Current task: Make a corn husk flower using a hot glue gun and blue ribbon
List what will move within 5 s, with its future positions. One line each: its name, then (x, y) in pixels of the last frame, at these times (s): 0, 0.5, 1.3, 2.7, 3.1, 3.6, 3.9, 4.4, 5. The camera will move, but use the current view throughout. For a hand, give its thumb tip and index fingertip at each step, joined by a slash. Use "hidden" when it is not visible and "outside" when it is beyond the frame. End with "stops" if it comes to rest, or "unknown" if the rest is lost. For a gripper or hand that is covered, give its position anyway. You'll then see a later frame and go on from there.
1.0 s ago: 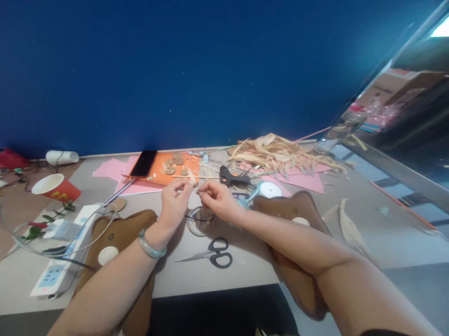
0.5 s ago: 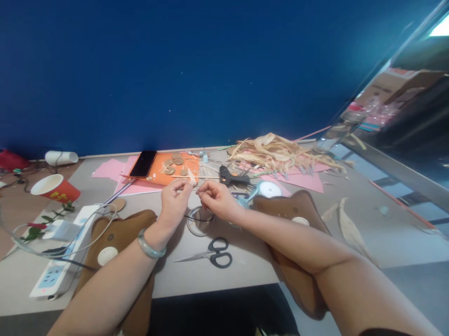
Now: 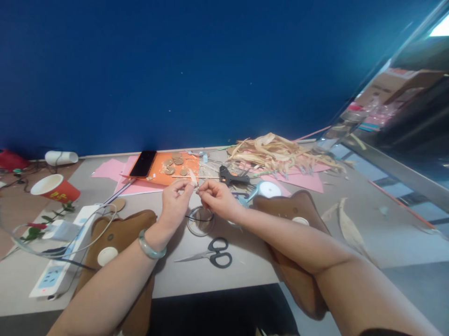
small corn husk petal: (193, 178) (193, 178) (195, 175) (201, 184) (201, 184) (200, 184) (201, 181) (201, 178) (193, 174)
left hand: (193, 184)/(196, 187) (192, 183)/(197, 187) (199, 185)/(197, 185) (206, 188)/(202, 191) (205, 187)/(201, 191) (204, 187)/(201, 190) (203, 189)/(201, 189) (202, 187)/(199, 187) (196, 182)/(192, 181)
right hand: (198, 192)/(201, 194) (198, 191)/(200, 193) (198, 188)/(201, 190) (204, 180)/(207, 187) (204, 180)/(207, 187) (203, 181)/(205, 187) (204, 183)/(205, 185) (205, 182)/(204, 179) (205, 176)/(206, 182)

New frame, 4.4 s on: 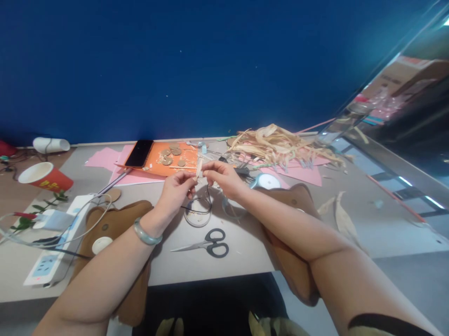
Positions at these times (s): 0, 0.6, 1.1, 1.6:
small corn husk petal: (199, 169) (191, 164) stops
left hand: (200, 178)/(197, 178) (194, 173)/(190, 172) stops
right hand: (204, 173)/(202, 170) (204, 167)/(204, 173) (200, 204)/(197, 205) (202, 200)/(199, 202)

